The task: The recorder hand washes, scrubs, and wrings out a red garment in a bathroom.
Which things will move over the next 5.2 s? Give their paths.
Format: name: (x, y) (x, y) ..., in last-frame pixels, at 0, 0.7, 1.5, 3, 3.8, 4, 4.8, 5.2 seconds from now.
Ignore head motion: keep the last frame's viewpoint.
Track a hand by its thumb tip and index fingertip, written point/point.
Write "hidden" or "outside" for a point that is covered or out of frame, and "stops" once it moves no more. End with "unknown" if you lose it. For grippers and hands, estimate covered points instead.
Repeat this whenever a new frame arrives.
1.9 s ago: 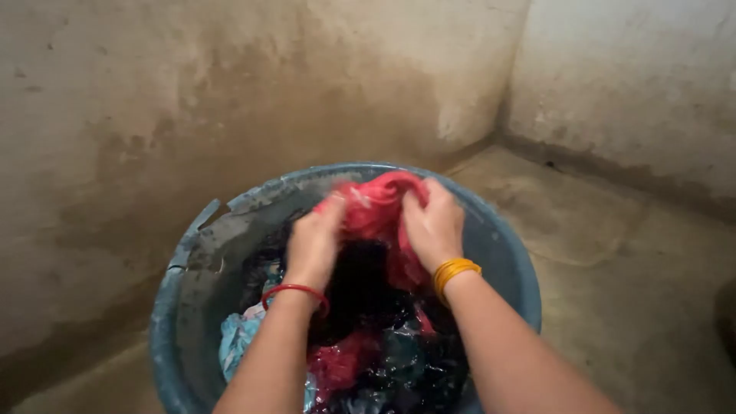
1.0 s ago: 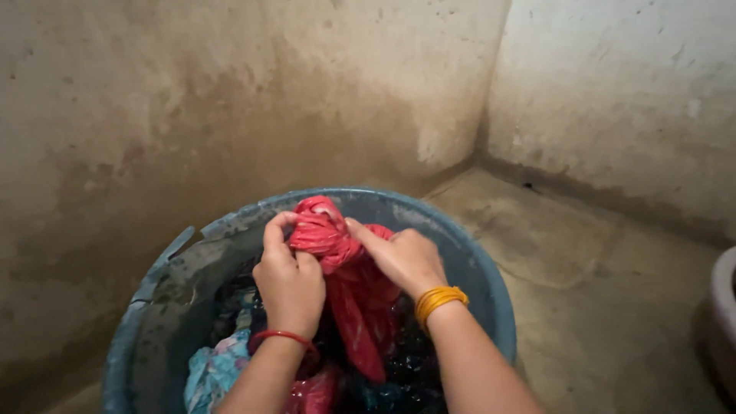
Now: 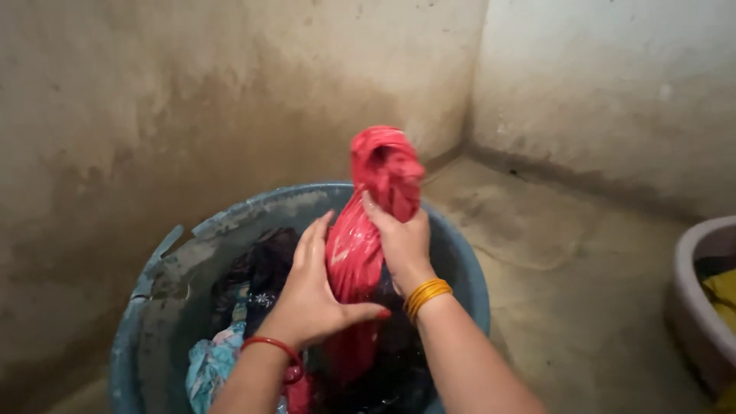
red patterned garment: (368, 219) (624, 239) outside outside outside outside outside outside
left hand: (376, 296)/(316, 208) (632, 321)/(584, 196) outside outside (634, 397)/(633, 393) (675, 400)/(640, 377) outside (671, 397)/outside
right hand: (366, 202)/(369, 194) (668, 131)/(589, 177) (730, 412)/outside outside outside outside outside outside

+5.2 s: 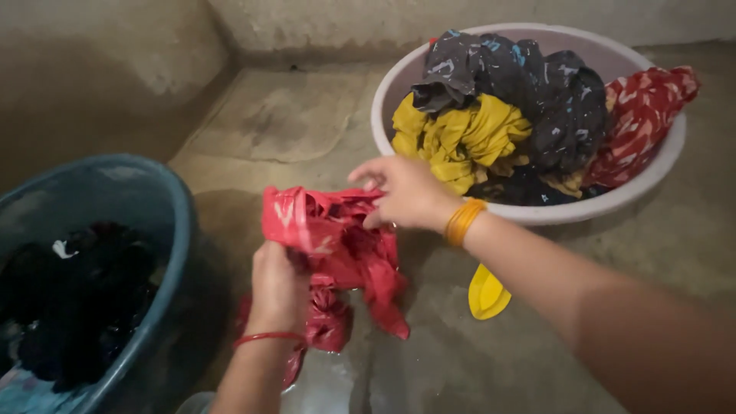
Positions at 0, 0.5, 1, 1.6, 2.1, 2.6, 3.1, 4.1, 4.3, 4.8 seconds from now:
red patterned garment: (330, 253) (335, 272) (363, 285) (306, 278) (285, 250) (330, 217) (347, 200) (346, 254) (347, 259) (358, 209)
left hand: (281, 225)/(306, 229) (263, 242)/(278, 239) (369, 248)/(345, 215) (246, 195)/(274, 208) (230, 181)/(226, 204) (194, 187)/(202, 173) (254, 171)/(240, 163) (300, 143)/(317, 153) (276, 125)/(335, 155) (314, 157)/(304, 152)
right hand: (370, 221)/(356, 177) (406, 196)/(393, 189) (355, 223)/(344, 204) (332, 211)/(333, 184) (358, 177)/(344, 168) (352, 127)/(342, 118) (367, 89)/(378, 83) (332, 170)/(334, 182) (309, 180)/(323, 186) (390, 127)/(378, 137)

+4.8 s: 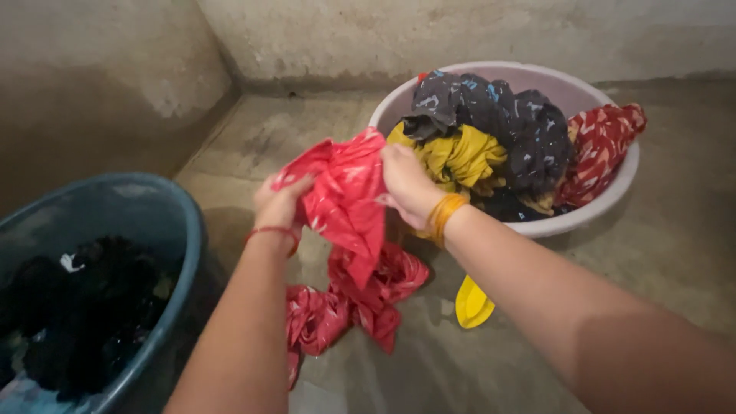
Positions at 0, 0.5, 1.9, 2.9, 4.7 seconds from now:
red patterned garment: (348, 224) (334, 211) (303, 158) (302, 188) (271, 103)
left hand: (308, 176)/(299, 171) (246, 147)/(247, 157) (174, 78)/(214, 80) (208, 112)/(234, 106) (148, 46)/(171, 10)
right hand: (379, 151)/(368, 159) (435, 133)/(426, 100) (403, 68)/(377, 60) (419, 122)/(381, 97) (442, 14)/(447, 10)

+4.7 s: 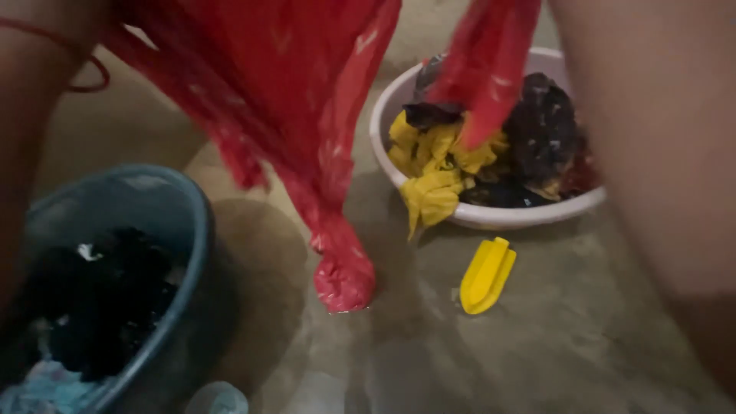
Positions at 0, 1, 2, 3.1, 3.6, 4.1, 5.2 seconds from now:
red patterned garment: (305, 103) (386, 232) (381, 287) hidden (344, 262) (359, 279) (373, 286)
left hand: (200, 56)/(219, 23) (309, 274)/(309, 266) (358, 359)/(348, 363) unknown
right hand: (466, 12)/(470, 7) (449, 249)/(439, 232) (463, 377)/(453, 365) unknown

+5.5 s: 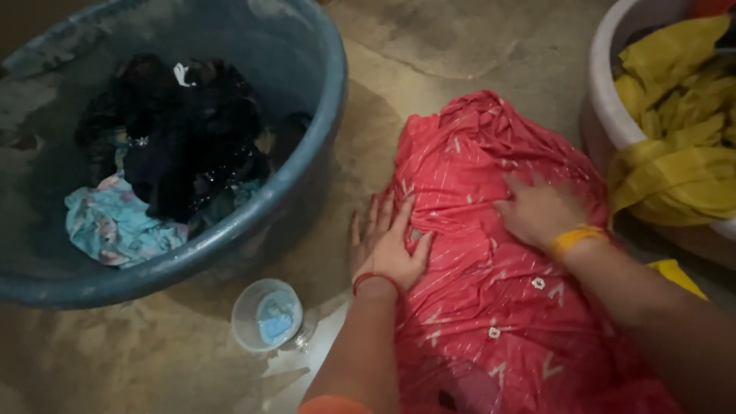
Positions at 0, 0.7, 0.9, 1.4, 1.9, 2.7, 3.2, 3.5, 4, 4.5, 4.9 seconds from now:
red patterned garment: (495, 259) (500, 220) (500, 220) (500, 220) (500, 220) (500, 220) (506, 196) (505, 198) stops
small blue soap piece: (275, 324) (275, 324) (275, 324) hidden hidden (314, 228) hidden hidden hidden hidden hidden
left hand: (429, 239)/(409, 194) (426, 230)/(405, 189) (426, 229)/(406, 190) (430, 230)/(411, 191) (431, 232)/(412, 193) (423, 230)/(409, 196) (422, 223)/(414, 187) (425, 226)/(415, 186) (433, 230)/(414, 187) (416, 222)/(415, 190) (418, 222)/(415, 191)
right hand: (488, 205)/(495, 174) (267, 317)/(263, 318) (275, 316)/(268, 315) (275, 316)/(276, 313) (272, 323)/(272, 316) (333, 239)/(322, 233) (494, 231)/(462, 201) (486, 232)/(462, 215) (499, 252)/(476, 233) (453, 282)/(435, 255) (485, 240)/(464, 223)

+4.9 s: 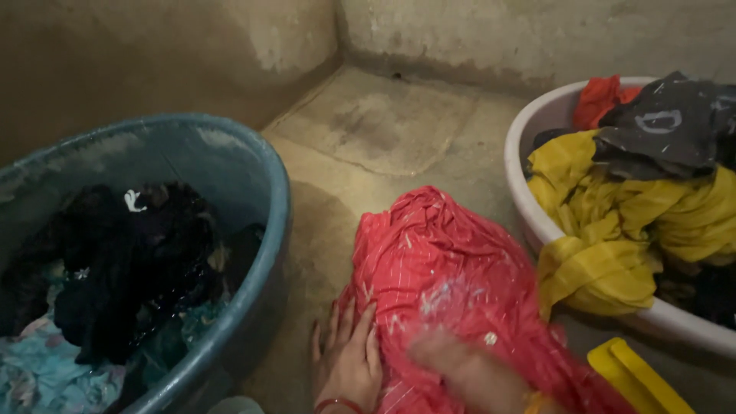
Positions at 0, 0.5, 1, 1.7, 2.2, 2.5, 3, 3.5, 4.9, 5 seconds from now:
red patterned garment: (446, 308) (440, 300) (439, 298) (438, 302) (426, 308) (426, 313) (436, 327) (430, 297) (431, 339) (436, 338)
yellow scrub brush: (638, 376) (638, 376) (638, 376) (638, 376) (638, 376) (638, 376) (555, 353) (434, 329) (455, 288) (462, 275)
left hand: (373, 336)/(368, 303) (374, 343)/(368, 306) (375, 343)/(369, 306) (374, 337)/(371, 301) (372, 337)/(364, 308) (391, 361)/(367, 306) outside/(370, 350) (384, 350)/(351, 336) (348, 391)/(345, 336) (353, 390)/(349, 337)
right hand: (441, 349)/(419, 331) (426, 311)/(410, 291) (424, 353)/(413, 338) unknown

